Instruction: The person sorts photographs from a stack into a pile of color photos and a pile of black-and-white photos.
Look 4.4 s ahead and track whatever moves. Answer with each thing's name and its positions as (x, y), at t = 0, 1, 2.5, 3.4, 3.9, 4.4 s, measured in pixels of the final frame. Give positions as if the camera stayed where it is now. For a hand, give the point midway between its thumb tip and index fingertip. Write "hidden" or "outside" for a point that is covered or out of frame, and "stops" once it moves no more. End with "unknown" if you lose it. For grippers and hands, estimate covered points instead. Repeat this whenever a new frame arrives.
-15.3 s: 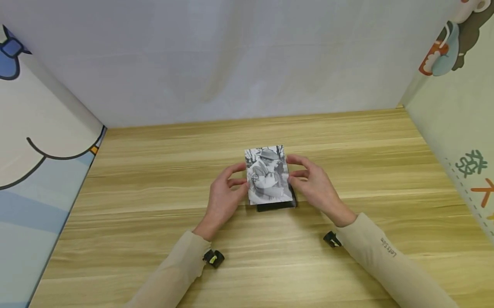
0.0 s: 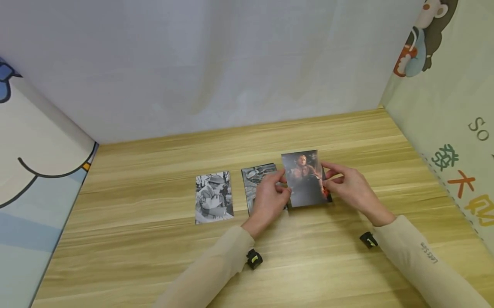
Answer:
left hand: (282, 178) (285, 180) (287, 181) (292, 176) (282, 175) (268, 175)

